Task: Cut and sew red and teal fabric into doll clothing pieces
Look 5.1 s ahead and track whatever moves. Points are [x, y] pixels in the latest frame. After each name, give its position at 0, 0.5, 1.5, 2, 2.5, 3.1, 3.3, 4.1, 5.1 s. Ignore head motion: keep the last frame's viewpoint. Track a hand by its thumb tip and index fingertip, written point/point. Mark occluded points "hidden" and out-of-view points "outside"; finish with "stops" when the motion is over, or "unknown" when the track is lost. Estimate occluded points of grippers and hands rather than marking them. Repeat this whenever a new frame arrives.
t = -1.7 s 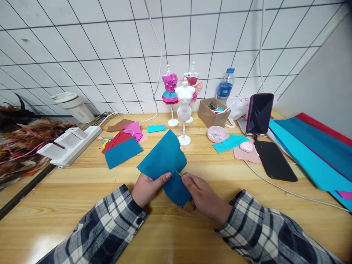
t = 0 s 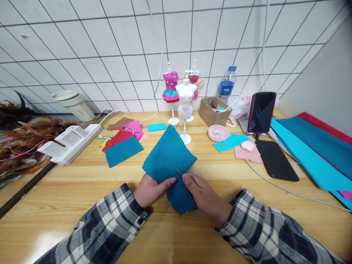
long teal fabric strip: [169, 162] [168, 162] [170, 165] [172, 168] [167, 163] [168, 163] [170, 164] [170, 164] [175, 169]
left hand: [176, 178]/[175, 164] [176, 180]/[174, 162] [181, 184]/[182, 168] [171, 171]/[173, 160] [169, 171]/[166, 154] [174, 173]/[172, 161] [176, 175]/[175, 162] [174, 175]/[172, 160] [178, 182]/[179, 165]
right hand: [182, 174]/[180, 186] [183, 174]/[176, 186] [184, 172]/[183, 186] [184, 174]/[182, 188] [184, 174]/[177, 188] [185, 174]/[180, 188] [186, 173]/[180, 185] [186, 174]/[182, 186] [188, 172]/[187, 185]

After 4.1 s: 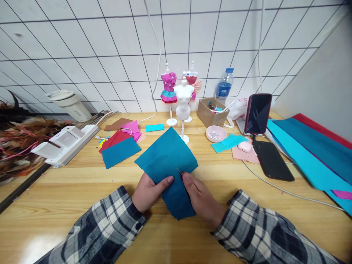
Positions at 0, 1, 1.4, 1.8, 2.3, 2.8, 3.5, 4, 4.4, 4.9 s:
long teal fabric strip: [168, 165] [172, 170] [173, 174] stops
left hand: [172, 177]/[170, 161] [175, 184]/[177, 166] [168, 171]/[168, 158] [172, 174]/[171, 158] [172, 174]/[169, 157] [169, 175]/[170, 161] [174, 177]/[172, 161] [174, 177]/[173, 161] [170, 176]/[170, 160] [178, 184]/[179, 169]

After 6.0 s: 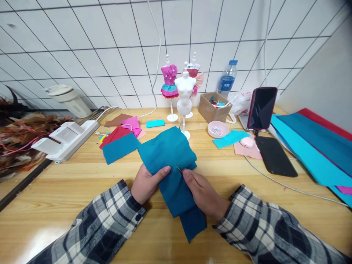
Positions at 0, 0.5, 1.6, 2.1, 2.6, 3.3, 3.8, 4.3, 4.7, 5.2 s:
long teal fabric strip: [173, 173] [174, 178] [174, 180] [173, 180] [174, 183] [177, 186] [177, 187] [177, 191] [178, 192] [179, 196]
left hand: [169, 167]/[168, 153] [175, 173]/[172, 159] [171, 167]/[170, 155] [170, 164]/[167, 153] [173, 167]/[166, 146] [177, 172]/[166, 146] [170, 164]/[168, 157] [172, 166]/[170, 154] [175, 168]/[171, 156] [173, 166]/[169, 163]

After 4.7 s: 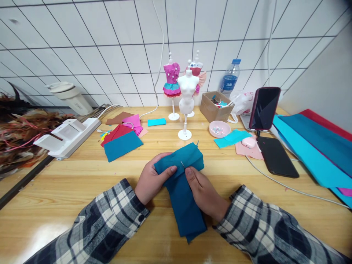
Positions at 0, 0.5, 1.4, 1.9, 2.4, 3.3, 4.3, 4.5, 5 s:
long teal fabric strip: [180, 191] [180, 194] [181, 197] [181, 200] [181, 201] [192, 205] [173, 168] [175, 169] [183, 179]
small teal fabric offcut: hidden hidden hidden hidden hidden [187, 168] [143, 139] [146, 136] [146, 136]
black thread snips: [184, 168] [182, 170] [181, 171] [181, 172] [183, 169] [194, 165] [146, 140] [150, 137] [150, 137]
left hand: [177, 167]/[173, 154] [174, 165]/[171, 161] [177, 167]/[173, 167] [179, 169]/[175, 171] [182, 172]/[180, 172] [186, 223]/[194, 211] [172, 175]/[174, 172] [171, 172]/[168, 167] [171, 163]/[165, 164]
right hand: [187, 169]/[183, 181] [184, 171]/[183, 183] [184, 171]/[184, 183] [184, 172]/[182, 184] [185, 169]/[184, 181] [195, 171]/[195, 165] [144, 141]/[144, 136] [154, 135]/[153, 131] [198, 175]/[189, 171]

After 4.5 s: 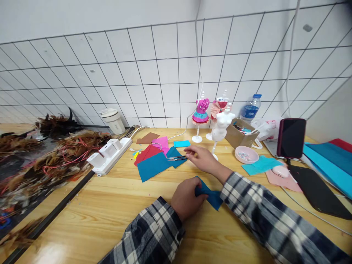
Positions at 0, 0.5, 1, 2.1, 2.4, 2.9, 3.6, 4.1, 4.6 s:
long teal fabric strip: [209, 194] [221, 206] [224, 201] [205, 176] [205, 177] [209, 174] [214, 189] [228, 225] [223, 219]
bare white doll mannequin: [221, 129] [221, 129] [221, 129] [221, 126] [217, 128] [226, 124] stops
left hand: [206, 197]/[202, 191] [211, 188]/[202, 188] [241, 254]/[237, 245] [206, 206]/[220, 199] [205, 206]/[220, 200] [215, 211]/[222, 195] [221, 205]/[219, 200] [208, 183]/[208, 181] [207, 172]/[205, 169]
right hand: [188, 157]/[185, 153] [236, 203]/[226, 198] [239, 179]/[227, 167] [210, 156]/[205, 146] [213, 164]/[208, 160] [219, 161]/[214, 157] [234, 229]/[227, 227] [224, 202]/[221, 198] [214, 170]/[214, 168]

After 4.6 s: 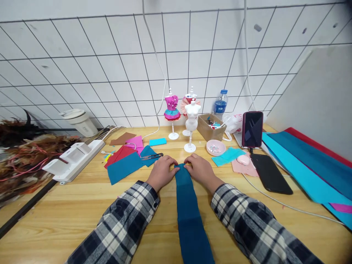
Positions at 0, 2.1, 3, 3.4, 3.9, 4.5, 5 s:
long teal fabric strip: [189, 213] [193, 207] stops
thin white tape roll: [130, 147] [127, 139] [185, 182] [185, 182] [185, 187] stops
left hand: [178, 169]/[177, 166] [128, 148]/[128, 143] [179, 196]/[186, 196] [179, 199]/[187, 190] [172, 193]/[181, 184] [181, 203]/[192, 200] [183, 203]/[191, 197]
right hand: [185, 166]/[186, 165] [188, 163]/[186, 161] [193, 172]/[187, 167] [195, 173]/[195, 167] [190, 176]/[186, 175] [193, 172]/[188, 170] [194, 176]/[191, 171]

